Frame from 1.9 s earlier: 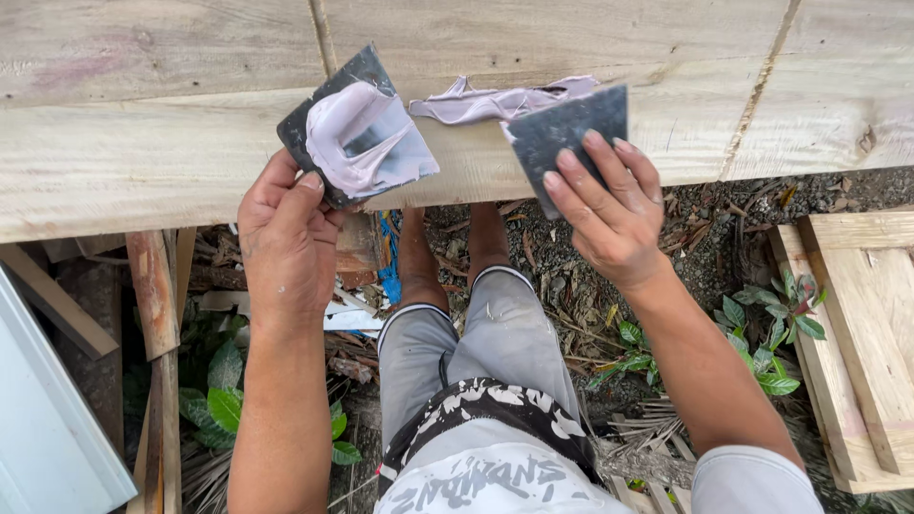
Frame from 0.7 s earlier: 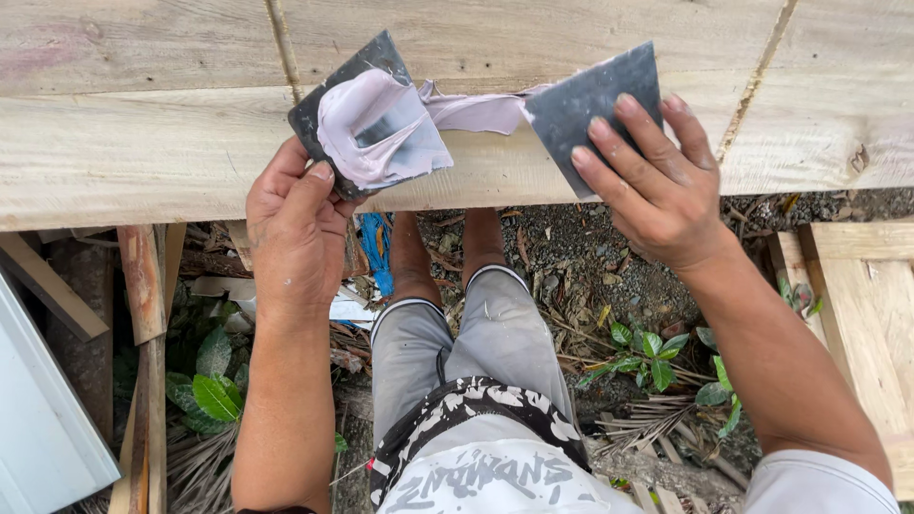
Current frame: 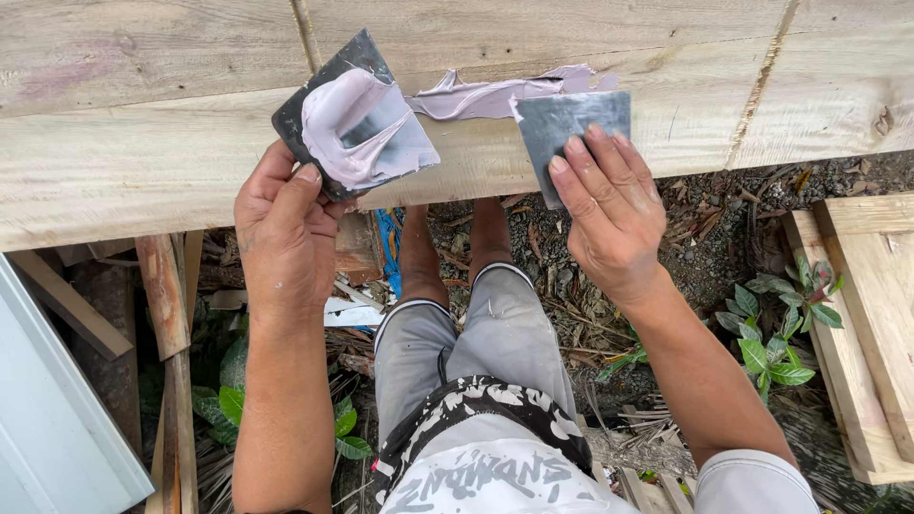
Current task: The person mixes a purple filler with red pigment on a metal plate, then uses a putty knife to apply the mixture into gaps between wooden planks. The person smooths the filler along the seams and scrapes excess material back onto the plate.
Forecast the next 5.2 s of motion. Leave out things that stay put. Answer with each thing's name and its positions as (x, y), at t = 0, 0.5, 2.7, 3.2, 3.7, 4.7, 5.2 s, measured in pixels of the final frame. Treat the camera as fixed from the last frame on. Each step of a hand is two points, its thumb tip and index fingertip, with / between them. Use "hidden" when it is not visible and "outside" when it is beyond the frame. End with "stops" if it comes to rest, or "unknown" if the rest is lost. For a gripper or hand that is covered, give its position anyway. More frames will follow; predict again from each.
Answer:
metal plate with purple filler: (356, 119) (319, 143) (326, 150) (314, 156) (323, 151) (367, 167) (342, 173)
dark flat putty scraper: (574, 138) (536, 123) (557, 49) (539, 37) (519, 23) (625, 168) (590, 135)
left hand: (313, 171)/(322, 129) (285, 196)/(290, 153) (297, 203)/(295, 161) (284, 208)/(281, 168) (293, 208)/(290, 166) (322, 225)/(326, 169) (302, 224)/(309, 179)
right hand: (585, 185)/(554, 162) (557, 168)/(553, 125) (603, 25)/(615, 8) unknown

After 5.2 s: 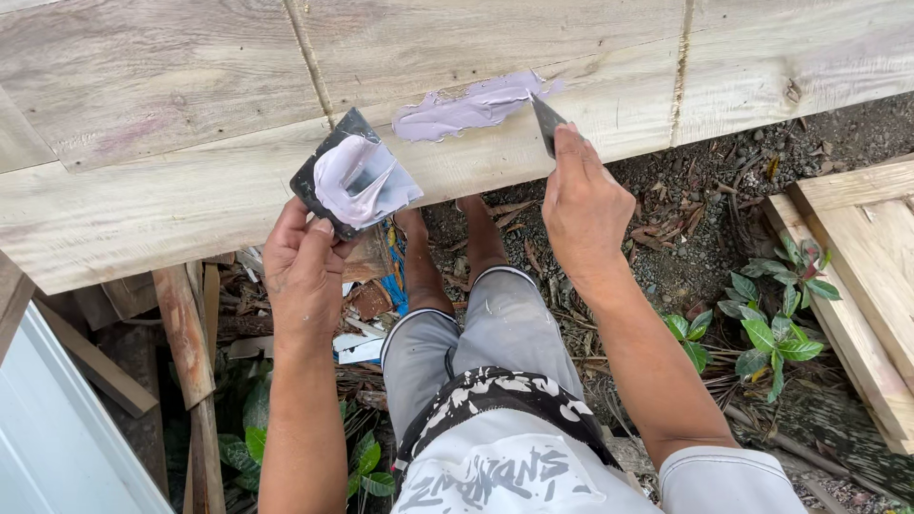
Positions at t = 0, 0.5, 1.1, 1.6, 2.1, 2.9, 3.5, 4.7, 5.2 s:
metal plate with purple filler: (354, 177) (319, 190) (331, 182) (368, 186) (412, 177) (412, 163) (374, 182) (323, 200) (320, 196)
dark flat putty scraper: (548, 124) (542, 116) (519, 133) (519, 189) (450, 218) (533, 167) (498, 121) (427, 170) (517, 139)
left hand: (325, 221)/(328, 184) (294, 235)/(295, 197) (307, 227)/(308, 190) (342, 220)/(344, 183) (388, 213)/(396, 175) (379, 198)/(393, 163) (344, 216)/(354, 181) (295, 243)/(299, 204) (290, 241)/(293, 201)
right hand: (563, 165)/(568, 126) (555, 153)/(539, 120) (524, 171)/(506, 143) (547, 193)/(537, 173) (496, 237)/(467, 213) (570, 170)/(554, 157) (524, 161)/(498, 124) (456, 213)/(422, 176) (527, 160)/(526, 136)

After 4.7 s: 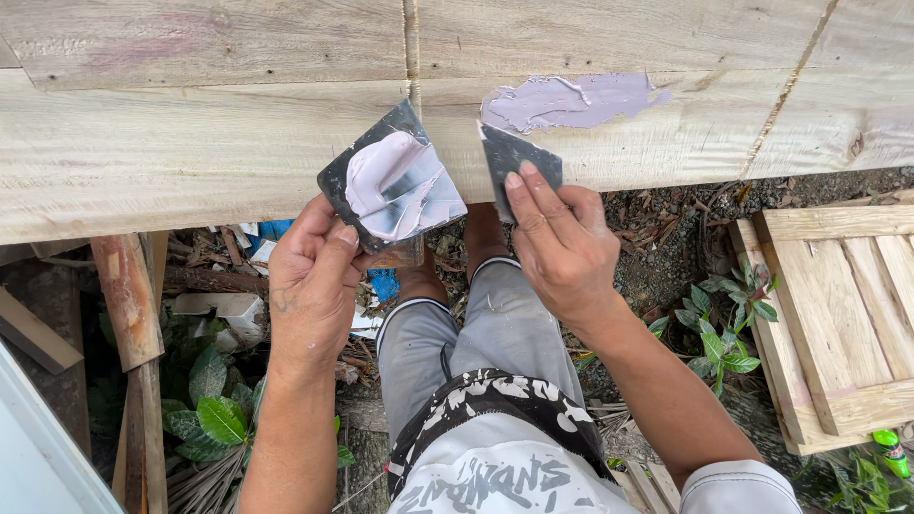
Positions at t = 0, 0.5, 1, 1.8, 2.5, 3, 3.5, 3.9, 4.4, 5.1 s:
metal plate with purple filler: (390, 178) (390, 173) (358, 173) (344, 169) (389, 172) (397, 177) (381, 203) (373, 199) (390, 211) (806, 271)
dark flat putty scraper: (517, 164) (624, 148) (565, 137) (487, 163) (645, 120) (571, 63) (519, 59) (491, 57) (547, 20) outside
left hand: (352, 226)/(359, 177) (348, 224)/(353, 173) (316, 228)/(324, 180) (306, 226)/(309, 175) (353, 224)/(355, 176) (370, 235)/(365, 185) (353, 259)/(350, 216) (345, 260)/(342, 213) (359, 278)/(355, 228) (773, 285)/(790, 252)
right hand: (534, 216)/(519, 173) (629, 173)/(637, 147) (558, 169)/(577, 117) (522, 207)/(501, 170) (691, 112)/(691, 73) (611, 17)/(620, 33) unknown

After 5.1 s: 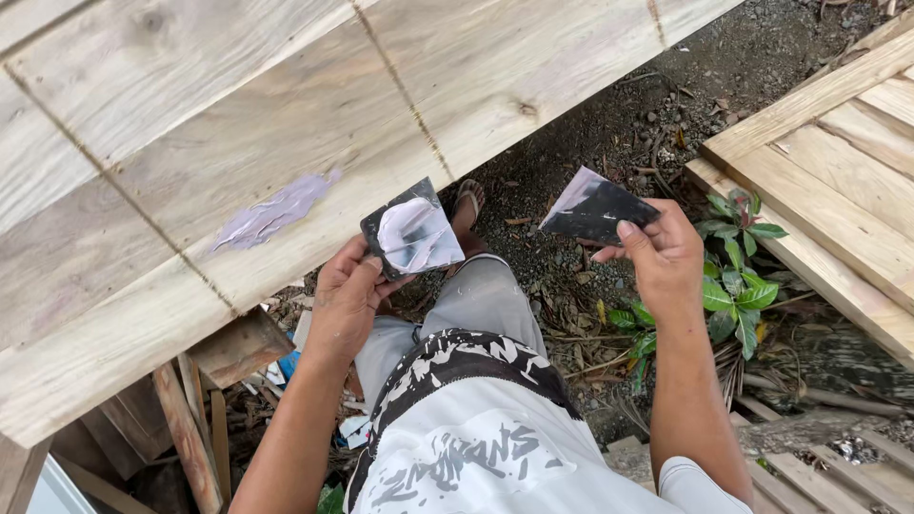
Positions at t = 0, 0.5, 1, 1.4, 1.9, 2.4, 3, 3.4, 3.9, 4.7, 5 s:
metal plate with purple filler: (411, 231) (575, 129) (598, 129) (554, 136) (549, 118) (560, 103) (609, 67) (625, 83) (653, 73) (662, 95) (672, 122)
dark flat putty scraper: (597, 208) (646, 131) (659, 151) (703, 142) (644, 88) (652, 134) (695, 98) (750, 113) (711, 115) (750, 176) (741, 158)
left hand: (376, 254)/(391, 226) (547, 162)/(551, 137) (560, 158)/(569, 131) (521, 153)/(539, 139) (508, 123)/(529, 103) (527, 108)/(547, 95) (571, 84)/(590, 71) (585, 82)/(600, 75) (631, 63)/(631, 59) (633, 80)/(642, 72) (643, 99)/(661, 88)
right hand: (622, 219)/(627, 196) (662, 163)/(667, 132) (680, 194)/(680, 155) (729, 132)/(724, 123) (665, 69)/(661, 60) (672, 114)/(668, 108) (696, 143)/(687, 116) (786, 115)/(781, 105) (717, 145)/(719, 135) (775, 185)/(774, 179) (771, 150)/(770, 146)

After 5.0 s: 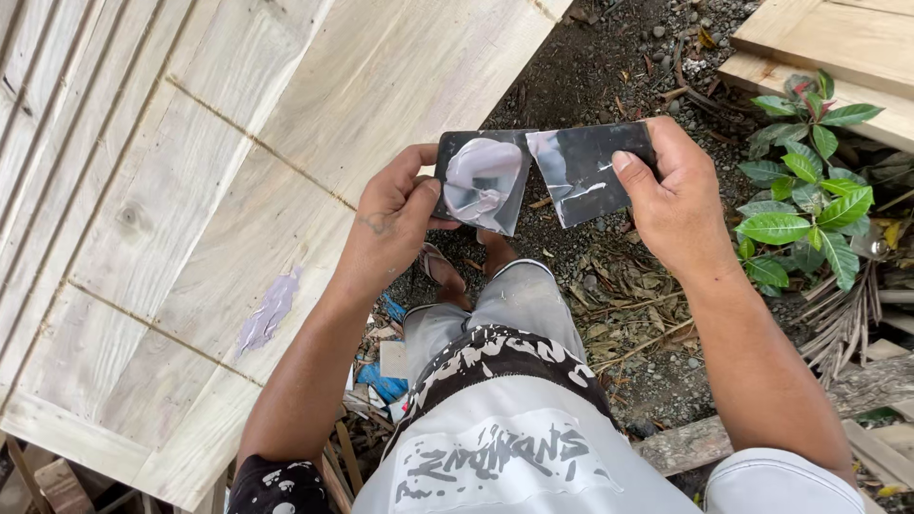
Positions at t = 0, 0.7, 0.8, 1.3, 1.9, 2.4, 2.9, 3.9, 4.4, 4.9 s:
metal plate with purple filler: (481, 180) (460, 173) (456, 173) (455, 144) (486, 131) (508, 152) (470, 148) (486, 132) (486, 105) (493, 111)
dark flat putty scraper: (590, 171) (523, 133) (512, 134) (502, 153) (531, 177) (602, 162) (602, 128) (550, 150) (533, 123) (588, 92)
left hand: (434, 178)/(458, 152) (421, 164)/(458, 131) (417, 161)/(453, 133) (404, 150)/(434, 123) (438, 157)/(455, 132) (448, 157)/(465, 134) (425, 154)/(450, 137) (449, 143)/(472, 118) (447, 126)/(472, 102) (455, 112)/(486, 89)
right hand: (616, 153)/(617, 148) (533, 116)/(531, 105) (524, 119)/(522, 108) (529, 177)/(507, 173) (539, 224)/(517, 215) (608, 205)/(578, 197) (634, 126)/(636, 87) (574, 145)/(562, 120) (564, 167)/(523, 156) (614, 95)/(599, 62)

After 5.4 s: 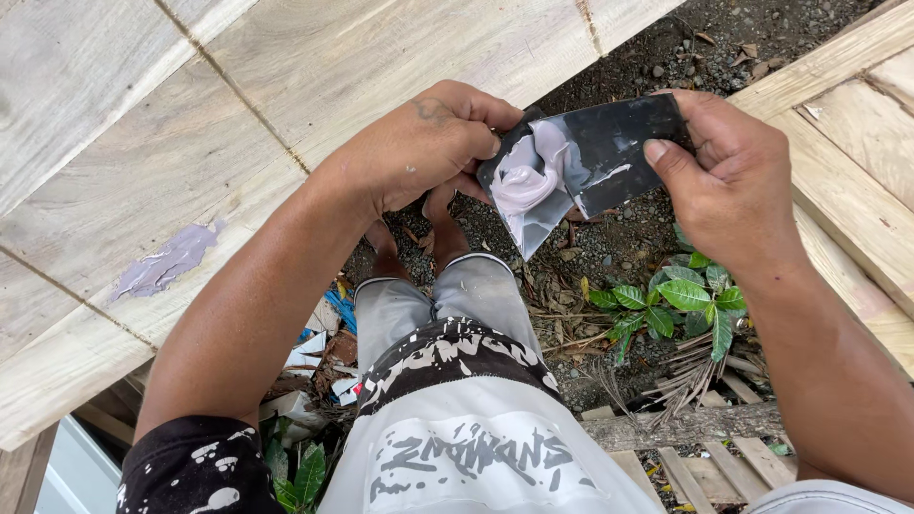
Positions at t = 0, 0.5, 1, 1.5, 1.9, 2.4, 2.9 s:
metal plate with purple filler: (527, 186) (527, 209) (521, 189) (522, 142) (540, 158) (561, 195) (519, 158)
dark flat putty scraper: (618, 151) (592, 152) (545, 198) (583, 200) (587, 222) (643, 236) (671, 220)
left hand: (493, 145)/(532, 136) (488, 152)/(528, 149) (483, 147)/(526, 143) (467, 136)/(493, 117) (489, 166)/(502, 146) (502, 183)/(517, 159) (466, 158)/(485, 135)
right hand: (647, 145)/(638, 108) (624, 137)/(593, 112) (639, 198)/(572, 186) (593, 252)/(565, 242) (582, 275)/(562, 265) (625, 277)/(608, 272) (699, 244)/(715, 213)

